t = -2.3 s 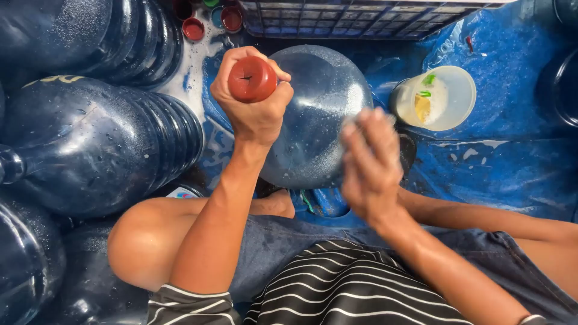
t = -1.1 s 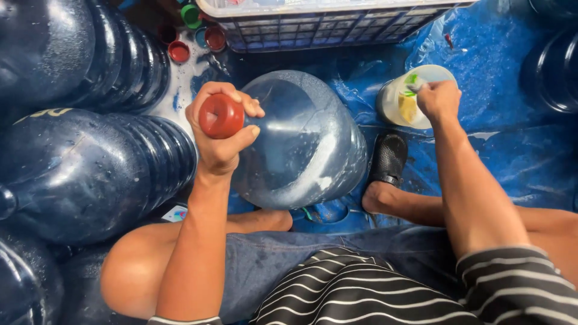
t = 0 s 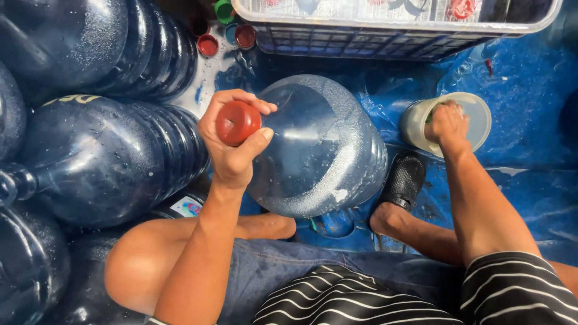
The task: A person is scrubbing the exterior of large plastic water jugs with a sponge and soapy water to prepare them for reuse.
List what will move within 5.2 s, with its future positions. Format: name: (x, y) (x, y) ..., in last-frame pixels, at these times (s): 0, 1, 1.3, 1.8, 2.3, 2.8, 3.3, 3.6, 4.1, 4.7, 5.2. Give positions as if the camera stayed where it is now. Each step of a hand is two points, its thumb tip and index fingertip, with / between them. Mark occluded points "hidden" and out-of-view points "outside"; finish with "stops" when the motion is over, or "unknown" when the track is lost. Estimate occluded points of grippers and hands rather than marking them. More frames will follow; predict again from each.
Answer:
large blue water jug with red cap: (307, 144) (307, 159) (305, 161) (307, 160) (308, 166) (308, 168) (314, 176) (327, 171) (319, 156) (314, 155) (311, 147)
dark gray scrubbing sponge: hidden (317, 188) (317, 179) (326, 167) (334, 154) (375, 153) (382, 167) (397, 154) (350, 199) (360, 161) (325, 207)
left hand: (271, 131)/(255, 103) (296, 134)/(276, 113) (293, 133)/(274, 120) (306, 131)/(281, 111) (304, 144)/(287, 130) (302, 152)/(292, 122) (303, 147)/(283, 157) (311, 148)/(292, 148) (288, 112)/(277, 112) (280, 113)/(278, 115) (263, 101)/(260, 100)
right hand: (438, 122)/(438, 117) (337, 218)/(302, 188) (341, 219)/(303, 176) (317, 140)/(328, 108) (335, 173)/(320, 145) (380, 170)/(368, 149) (385, 183)/(382, 162) (397, 173)/(403, 144) (359, 222)/(347, 205) (371, 187)/(349, 159) (335, 221)/(324, 212)

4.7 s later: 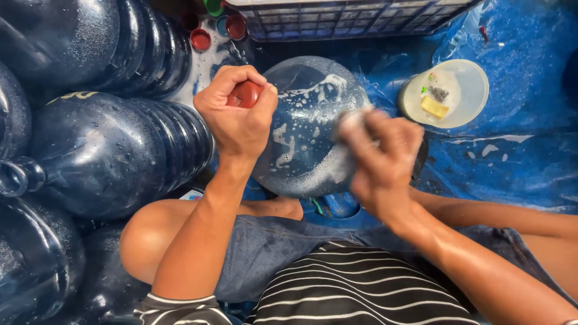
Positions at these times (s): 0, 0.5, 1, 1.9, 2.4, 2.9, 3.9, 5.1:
large blue water jug with red cap: (305, 125) (302, 118) (298, 117) (299, 143) (296, 141) (294, 144) (292, 130) (289, 129)
dark gray scrubbing sponge: (350, 125) (322, 178) (349, 157) (359, 117) (305, 178) (323, 140) (352, 121) (336, 176)
left hand: (269, 87)/(267, 88) (252, 76)/(248, 74) (242, 78)/(238, 78) (280, 115)/(272, 114) (281, 113)/(275, 114) (290, 118)/(286, 117) (273, 80)/(250, 69) (247, 84)/(229, 76)
right hand: (363, 150)/(339, 125) (334, 192)/(321, 183) (359, 168)/(352, 155) (379, 140)/(358, 113) (336, 201)/(298, 183) (356, 167)/(319, 145) (363, 150)/(356, 122) (349, 192)/(339, 178)

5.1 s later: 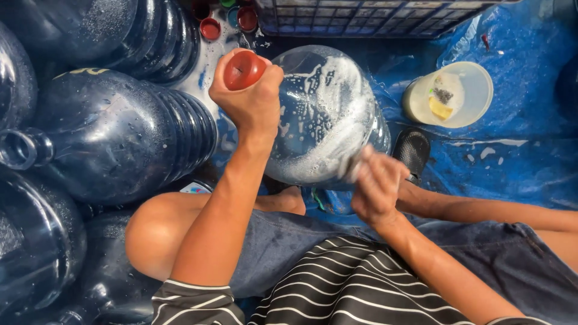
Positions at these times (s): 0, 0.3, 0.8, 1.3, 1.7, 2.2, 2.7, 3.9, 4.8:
large blue water jug with red cap: (314, 115) (318, 118) (322, 130) (325, 125) (323, 123) (320, 121) (318, 124) (320, 129) (327, 131)
dark gray scrubbing sponge: (356, 165) (338, 172) (378, 131) (358, 126) (356, 136) (345, 172) (377, 142) (316, 163) (350, 112)
left hand: (276, 66)/(257, 57) (280, 68)/(263, 59) (308, 102)/(299, 82) (316, 94)/(311, 74) (309, 91)/(304, 68) (291, 85)/(284, 65) (286, 88)/(281, 64) (299, 99)/(294, 78) (320, 107)/(316, 72)
right hand: (367, 182)/(360, 166) (352, 190)/(339, 177) (397, 157)/(383, 131) (386, 156)/(356, 125) (376, 160)/(362, 140) (360, 189)/(347, 176) (381, 159)/(385, 142) (358, 190)/(318, 166) (364, 149)/(347, 107)

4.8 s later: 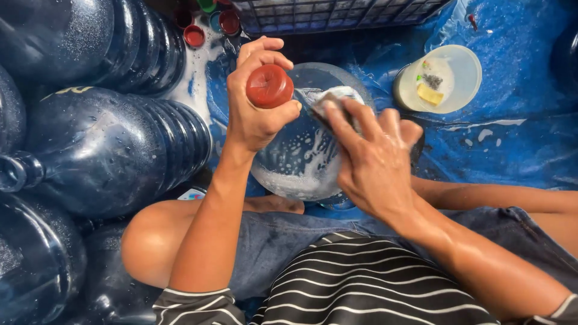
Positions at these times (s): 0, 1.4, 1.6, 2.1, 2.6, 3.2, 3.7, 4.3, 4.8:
dark gray scrubbing sponge: (329, 108) (336, 105) (308, 151) (309, 126) (358, 110) (365, 132) (353, 116) (316, 158) (344, 137)
left hand: (298, 106)/(290, 72) (304, 86)/(290, 64) (300, 82)/(285, 61) (294, 61)/(264, 55) (277, 75)/(250, 59) (274, 77)/(243, 56) (280, 79)/(255, 57) (280, 82)/(254, 60) (263, 67)/(238, 53)
right hand: (346, 145)/(326, 104) (379, 142)/(333, 106) (354, 181)/(305, 153) (335, 168)/(299, 121) (375, 141)/(364, 113) (369, 157)/(364, 135) (363, 144)/(357, 117) (352, 184)/(318, 161) (354, 158)/(352, 141)

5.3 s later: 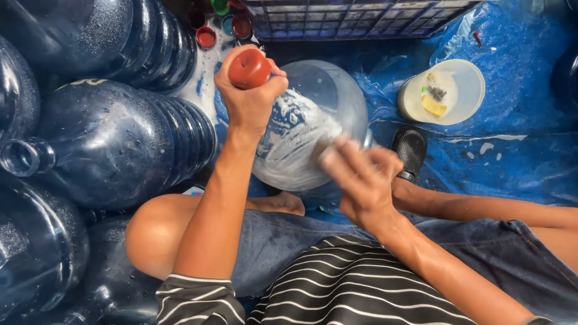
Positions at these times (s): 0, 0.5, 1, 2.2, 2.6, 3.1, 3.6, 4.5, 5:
large blue water jug with red cap: (305, 125) (312, 127) (313, 125) (300, 122) (303, 125) (303, 125) (298, 126) (304, 130) (316, 129)
dark gray scrubbing sponge: (327, 153) (339, 138) (325, 143) (369, 134) (352, 118) (324, 122) (326, 159) (321, 89) (359, 75)
left hand: (282, 79)/(267, 59) (305, 90)/(292, 70) (301, 88)/(290, 73) (280, 80)/(265, 63) (288, 83)/(273, 65) (289, 85)/(275, 65) (285, 86)/(271, 67) (298, 92)/(284, 72) (320, 91)/(288, 66)
right hand: (357, 180)/(329, 158) (374, 165)/(344, 137) (363, 173)/(329, 148) (374, 153)/(375, 134) (372, 141)/(358, 118) (374, 149)/(327, 121) (361, 185)/(331, 164) (340, 114)/(319, 91) (371, 94)/(352, 67)

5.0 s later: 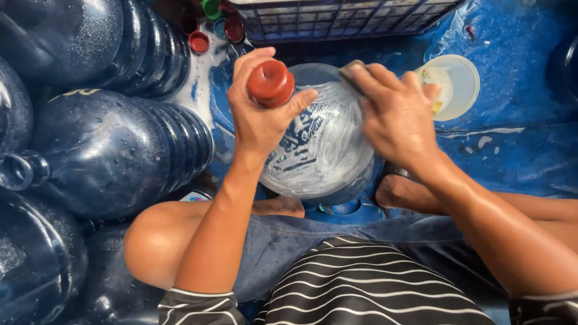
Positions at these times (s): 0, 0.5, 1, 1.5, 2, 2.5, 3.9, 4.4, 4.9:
large blue water jug with red cap: (312, 132) (294, 123) (293, 120) (298, 123) (303, 124) (296, 119) (304, 128) stops
dark gray scrubbing sponge: (354, 76) (325, 142) (351, 138) (336, 104) (322, 116) (320, 160) (355, 111) (315, 140) (356, 98)
left hand: (315, 93)/(281, 69) (269, 70)/(247, 62) (268, 71)/(252, 58) (277, 74)/(258, 59) (284, 76)/(271, 64) (271, 70)/(252, 59) (289, 86)/(272, 64) stops
right hand: (366, 95)/(346, 68) (349, 172)/(324, 149) (360, 160)/(357, 137) (361, 136)/(337, 106) (359, 140)/(320, 115) (336, 182)/(323, 169) (380, 131)/(352, 115) (352, 162)/(314, 141) (368, 119)/(355, 94)

